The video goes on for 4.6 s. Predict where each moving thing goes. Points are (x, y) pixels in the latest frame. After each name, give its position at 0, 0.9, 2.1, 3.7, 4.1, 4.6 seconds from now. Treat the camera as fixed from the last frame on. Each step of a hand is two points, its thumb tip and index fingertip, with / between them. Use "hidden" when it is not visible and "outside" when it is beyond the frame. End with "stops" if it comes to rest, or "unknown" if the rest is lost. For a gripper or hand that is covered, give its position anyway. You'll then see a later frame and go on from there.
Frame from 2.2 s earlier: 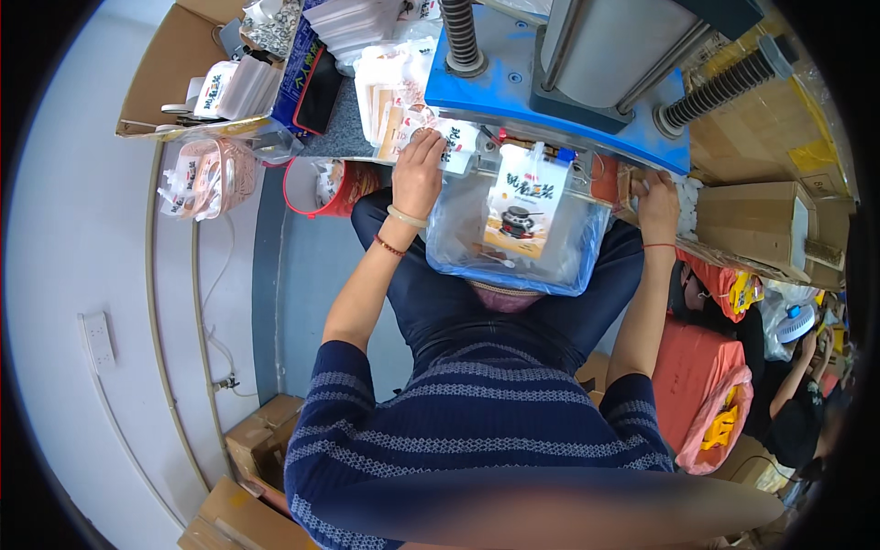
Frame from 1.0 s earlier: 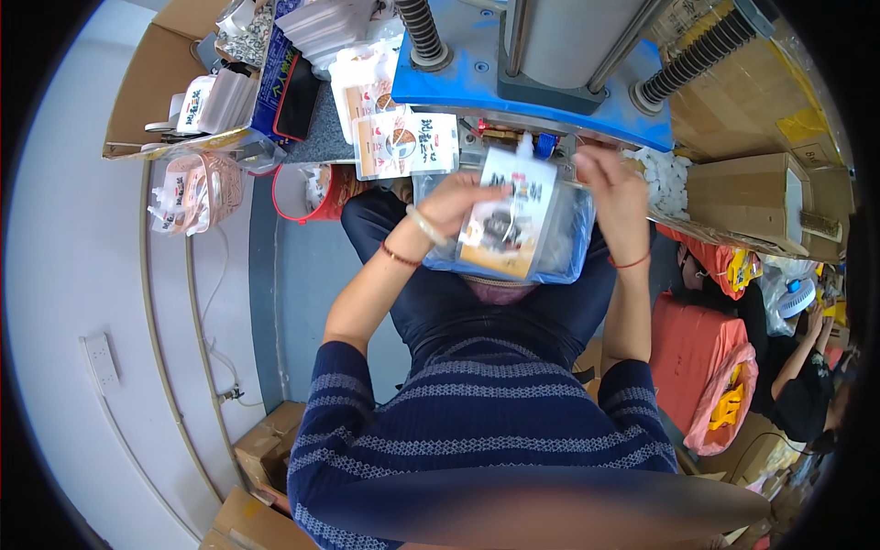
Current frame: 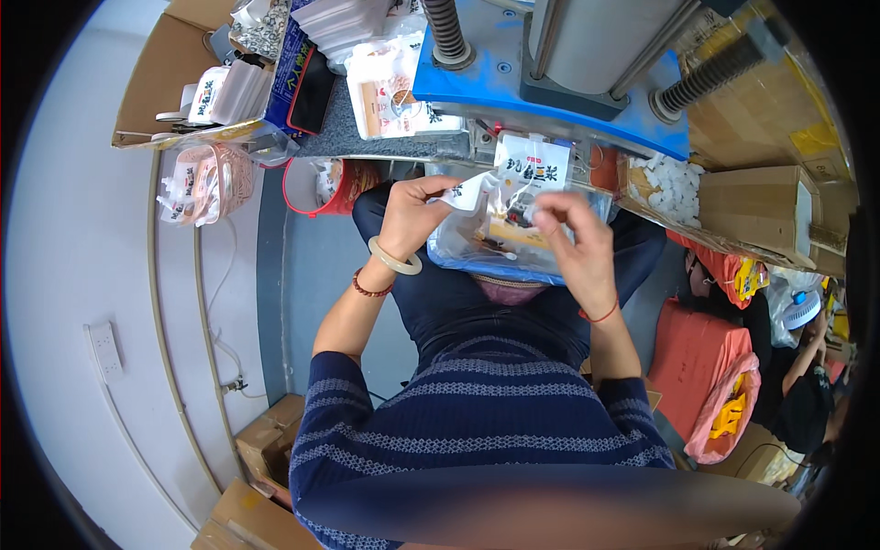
printed white pouch: (466, 192) (523, 192) hidden hidden hidden hidden
printed white pouch: hidden (401, 107) (499, 236) hidden hidden hidden
printed white pouch: hidden hidden (405, 109) (518, 200) (527, 192) (527, 192)
left hand: (453, 202)/(462, 185) (521, 169)/(530, 171) (494, 231)/(494, 233) (509, 181)/(518, 182) (460, 139)/(452, 127) (436, 186)/(444, 166)
right hand: (537, 221)/(539, 205) (638, 176)/(641, 178) (539, 198)/(534, 183) (604, 163)/(610, 158) (633, 167)/(636, 154) (600, 214)/(604, 194)

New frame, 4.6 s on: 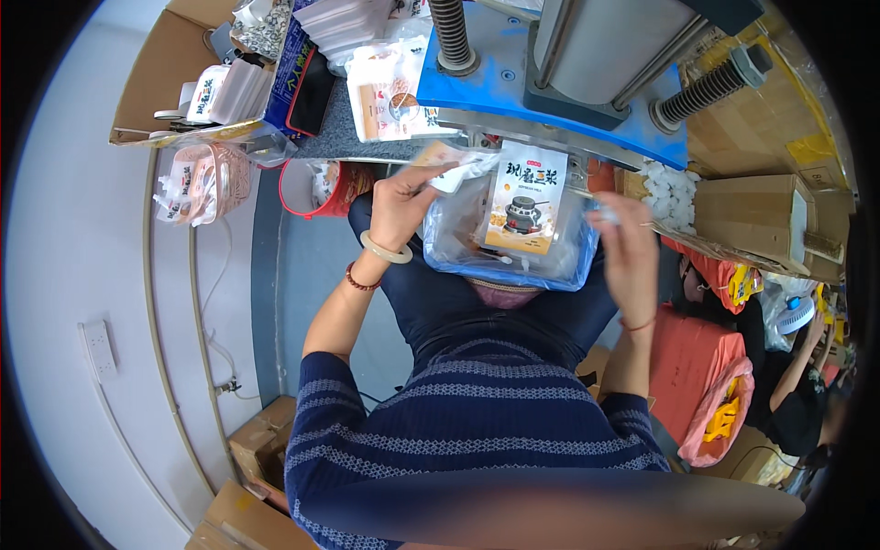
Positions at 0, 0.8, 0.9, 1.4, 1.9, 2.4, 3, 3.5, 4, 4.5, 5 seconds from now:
printed white pouch: (454, 166) (513, 195) (513, 200) (507, 237) (522, 199) (522, 198) (522, 198) hidden hidden hidden hidden
printed white pouch: hidden hidden hidden hidden (399, 113) (415, 156) (502, 209) (521, 202) (522, 198) (522, 198) hidden
printed white pouch: hidden hidden hidden hidden hidden hidden hidden (400, 110) (413, 151) (499, 207) (523, 199)
white plastic spout: (600, 214) (545, 175) (547, 173) (539, 199) hidden hidden hidden hidden hidden hidden hidden
white plastic spout: hidden hidden hidden hidden hidden (669, 184) (536, 193) hidden hidden hidden hidden
white plastic spout: hidden hidden hidden hidden hidden hidden hidden hidden (635, 192) (528, 195) hidden
left hand: (434, 190)/(442, 170) (507, 202)/(504, 209) (504, 203)/(502, 208) (504, 223)/(510, 219) (509, 169)/(519, 171) (414, 179)/(424, 159) (493, 217)/(495, 211) (516, 178)/(525, 179) (410, 179)/(420, 159) (477, 217)/(481, 209) (507, 173)/(514, 176)
right hand: (598, 220)/(601, 200) (546, 181)/(548, 166) (550, 178)/(551, 162) (541, 199)/(541, 183) (640, 173)/(644, 157) (665, 189)/(668, 174) (539, 205)/(542, 181) (637, 179)/(643, 175) (644, 196)/(640, 178) (541, 203)/(532, 190) (645, 183)/(650, 183)

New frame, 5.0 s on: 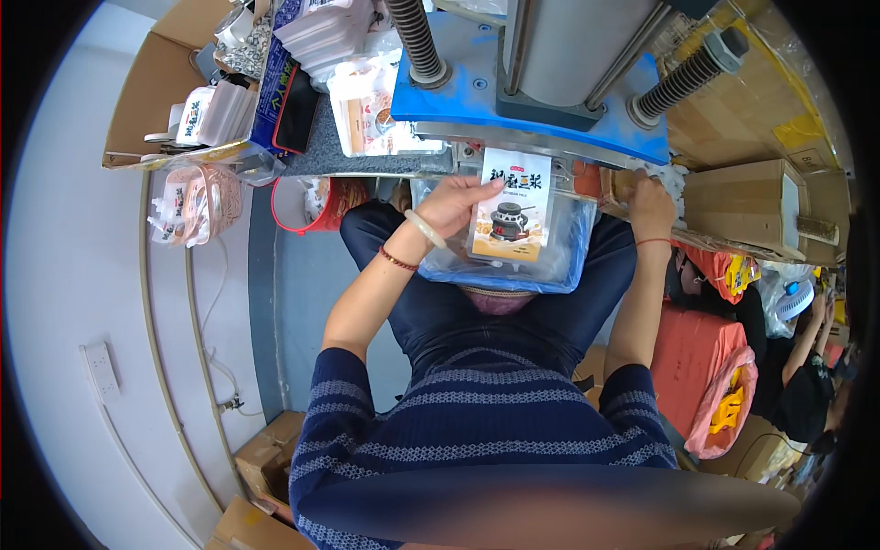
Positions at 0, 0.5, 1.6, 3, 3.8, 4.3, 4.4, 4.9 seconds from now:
printed white pouch: (389, 124) (399, 159) (509, 201) (490, 234) hidden hidden hidden hidden
printed white pouch: hidden hidden (391, 126) (470, 212) (506, 206) (483, 227) stops
printed white pouch: hidden hidden hidden hidden (384, 124) (379, 132) (414, 159) (440, 192)
white plastic spout: hidden hidden hidden (534, 239) (515, 144) hidden hidden hidden
left hand: (493, 179)/(501, 182) (398, 186)/(403, 170) (477, 177)/(481, 171) (471, 220)/(470, 210) (503, 182)/(510, 182) (426, 157)/(405, 123) (420, 181)/(417, 150) (414, 198)/(426, 177)
right hand: (633, 181)/(639, 181) (596, 204)/(594, 204) (630, 170)/(631, 158) (546, 241)/(530, 230) (613, 175)/(623, 163) (618, 168)/(624, 151) (619, 170)/(626, 153) (539, 225)/(539, 214)

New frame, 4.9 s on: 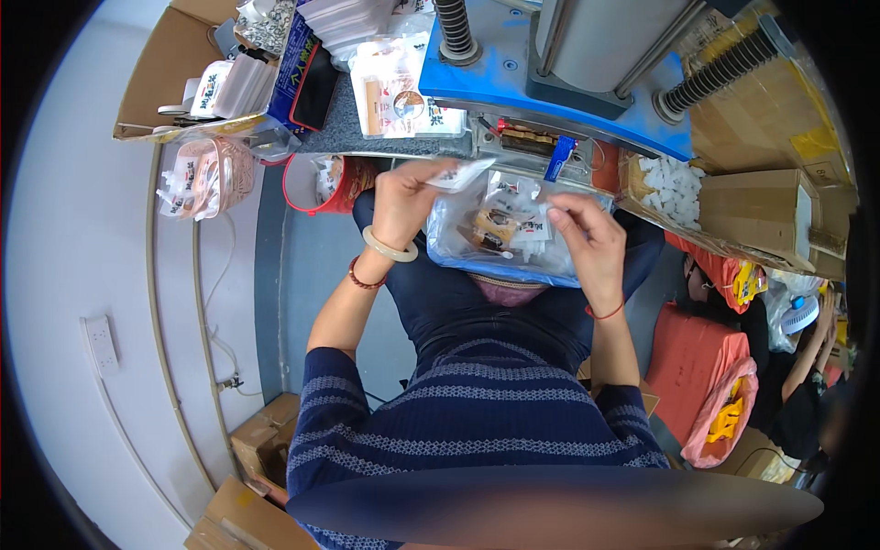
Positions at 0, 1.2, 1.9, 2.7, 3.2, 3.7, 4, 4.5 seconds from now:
printed white pouch: (461, 175) (463, 154) (416, 136) (507, 245) (530, 196) (519, 199) stops
white plastic spout: (543, 208) (513, 241) (502, 240) (535, 202) (535, 170) (535, 149) (535, 140) hidden
left hand: (434, 180)/(447, 160) (440, 169)/(442, 159) (422, 163)/(434, 146) (502, 230)/(508, 231) (520, 167)/(529, 170) (447, 210)/(432, 199) (451, 210)/(440, 199) (417, 167)/(404, 141)
right hand: (559, 215)/(559, 204) (519, 244)/(520, 230) (513, 249)/(513, 236) (547, 208)/(546, 190) (604, 225)/(610, 217) (587, 215)/(602, 211) (593, 223)/(606, 219) (638, 238)/(646, 228)

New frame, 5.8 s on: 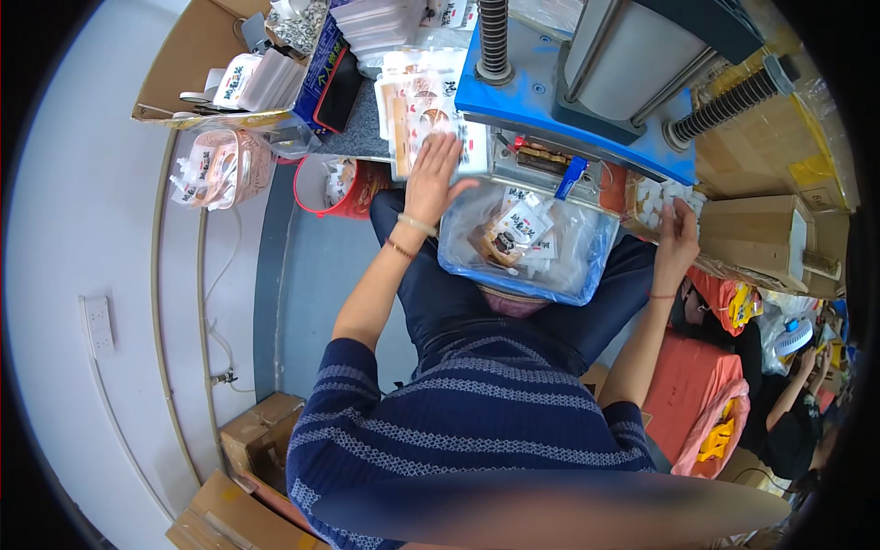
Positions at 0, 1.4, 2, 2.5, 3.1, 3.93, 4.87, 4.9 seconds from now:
printed white pouch: (439, 146) (526, 232) (539, 211) (538, 209) (538, 209) hidden hidden hidden
printed white pouch: hidden hidden (428, 114) (442, 153) (527, 211) (545, 209) hidden hidden
printed white pouch: hidden hidden hidden hidden (444, 109) (431, 111) (522, 245) (517, 249)
white plastic spout: (672, 203) (559, 210) hidden hidden hidden hidden hidden hidden
white plastic spout: hidden hidden hidden (681, 206) (558, 192) hidden hidden hidden
white plastic spout: hidden hidden hidden hidden hidden (654, 209) (553, 211) (551, 206)
left hand: (469, 172)/(458, 141) (519, 237)/(521, 236) (541, 186)/(545, 191) (439, 175)/(451, 154) (512, 225)/(507, 222) (472, 136)/(452, 109) (517, 229)/(522, 227) (520, 229)/(525, 229)
right hand: (669, 206)/(676, 199) (565, 217)/(566, 202) (659, 202)/(666, 195) (680, 214)/(684, 196) (565, 203)/(567, 190) (655, 214)/(657, 200) (566, 211)/(567, 195) (566, 208)/(567, 194)

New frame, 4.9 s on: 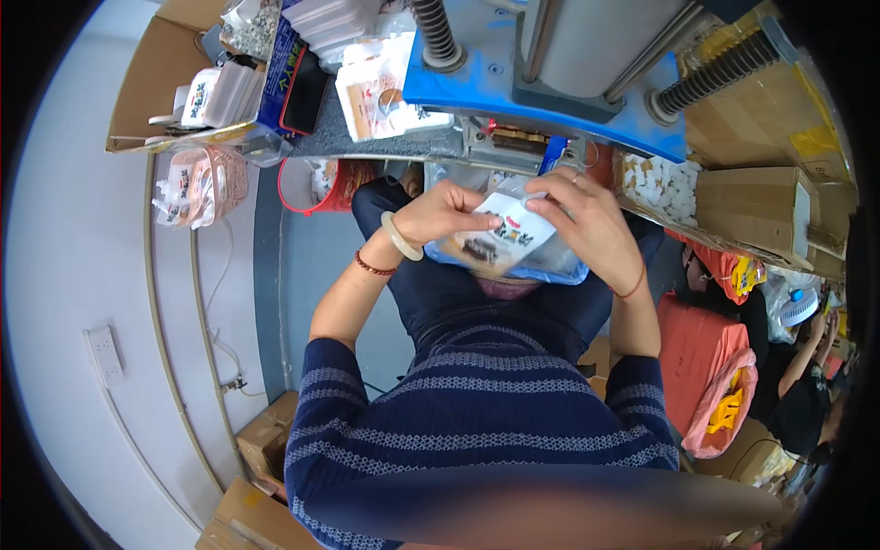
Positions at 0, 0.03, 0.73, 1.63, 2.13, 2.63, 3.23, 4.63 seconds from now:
printed white pouch: (500, 235) (497, 239) (525, 193) hidden hidden hidden hidden hidden
printed white pouch: (397, 107) (397, 107) (401, 125) (513, 223) (521, 187) (521, 187) hidden hidden
printed white pouch: hidden hidden hidden (400, 105) (397, 108) (464, 184) (513, 192) hidden
printed white pouch: hidden hidden hidden hidden hidden (395, 105) (395, 105) (516, 199)
white plastic spout: hidden hidden (657, 170) (539, 158) hidden hidden hidden hidden
left hand: (497, 218)/(502, 214) (499, 218)/(505, 216) (431, 154)/(426, 123) (510, 199)/(519, 199) (446, 141)/(432, 112) (456, 194)/(457, 181) (510, 160)/(521, 164) (514, 177)/(521, 179)
right hand: (544, 197)/(545, 180) (545, 193)/(545, 178) (654, 178)/(661, 172) (567, 178)/(575, 162) (633, 180)/(635, 169) (537, 213)/(541, 198) (634, 169)/(641, 168) (620, 166)/(625, 157)

